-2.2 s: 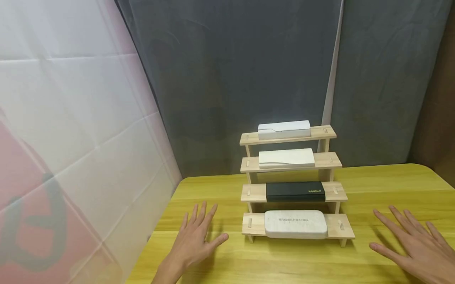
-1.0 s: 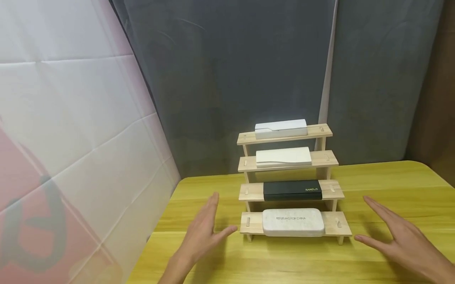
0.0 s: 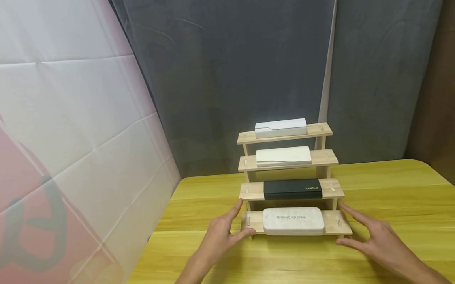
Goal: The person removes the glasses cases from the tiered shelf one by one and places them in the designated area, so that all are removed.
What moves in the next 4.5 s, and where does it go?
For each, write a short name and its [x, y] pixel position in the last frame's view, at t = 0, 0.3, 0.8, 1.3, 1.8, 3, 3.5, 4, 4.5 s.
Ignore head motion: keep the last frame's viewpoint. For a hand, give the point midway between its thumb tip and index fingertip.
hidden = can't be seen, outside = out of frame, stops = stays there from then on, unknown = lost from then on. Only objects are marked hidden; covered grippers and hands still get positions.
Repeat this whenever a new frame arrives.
left hand: [239, 213] [246, 216] [252, 218] [259, 217] [262, 217] stops

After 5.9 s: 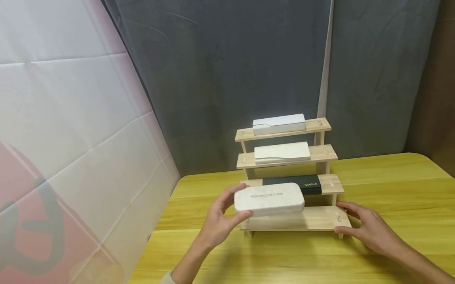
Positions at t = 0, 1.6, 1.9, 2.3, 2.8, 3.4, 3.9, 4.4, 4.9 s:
off-white rounded glasses case with lettering: [269, 199] [218, 181] [210, 180] [206, 180] [206, 183] [211, 185] [215, 187] stops
left hand: [239, 197] [191, 185] [185, 185] [183, 185] [183, 186] [190, 185] [195, 185] [196, 186] [194, 190]

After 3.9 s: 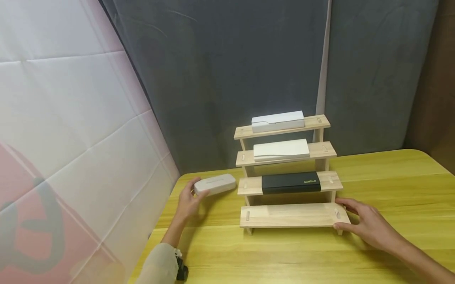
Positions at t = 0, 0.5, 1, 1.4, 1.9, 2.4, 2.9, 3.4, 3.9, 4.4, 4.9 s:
left hand: [195, 184] [196, 184] [193, 189] [192, 187] [192, 186] [192, 186] [189, 184] [180, 175] [185, 168] [209, 172] [233, 183]

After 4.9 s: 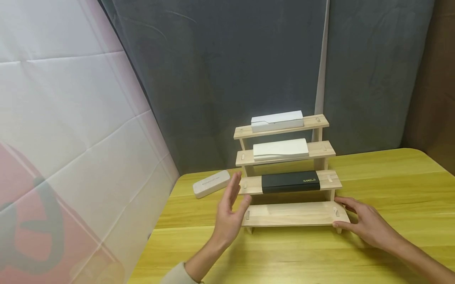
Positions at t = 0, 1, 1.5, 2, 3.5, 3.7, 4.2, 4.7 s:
left hand: [234, 182] [249, 188] [253, 184] [254, 182] [260, 178] stops
right hand: [321, 210] [321, 210] [322, 207] [325, 190] [316, 177] stops

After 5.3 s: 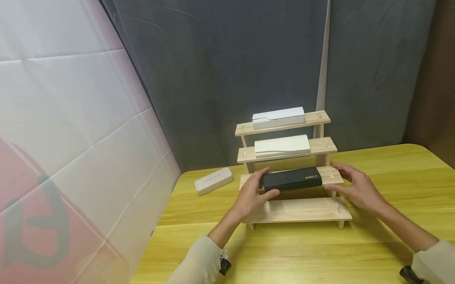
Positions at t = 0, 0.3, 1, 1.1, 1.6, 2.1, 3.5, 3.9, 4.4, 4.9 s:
left hand: [264, 178] [264, 178] [265, 181] [265, 180] [264, 181] [263, 180] [260, 179] [261, 180] [260, 182] [258, 185]

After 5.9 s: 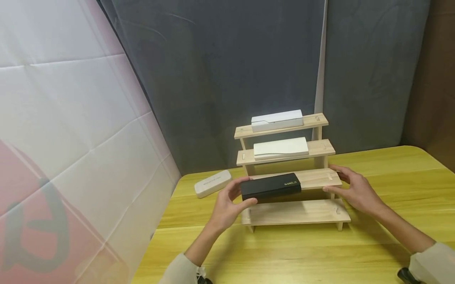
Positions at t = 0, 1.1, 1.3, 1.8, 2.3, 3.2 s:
black glasses case with gold logo: [270, 187] [256, 187] [252, 187] [239, 187] [225, 186] [213, 188]
left hand: [244, 189] [229, 189] [226, 189] [214, 190] [201, 189] [191, 191]

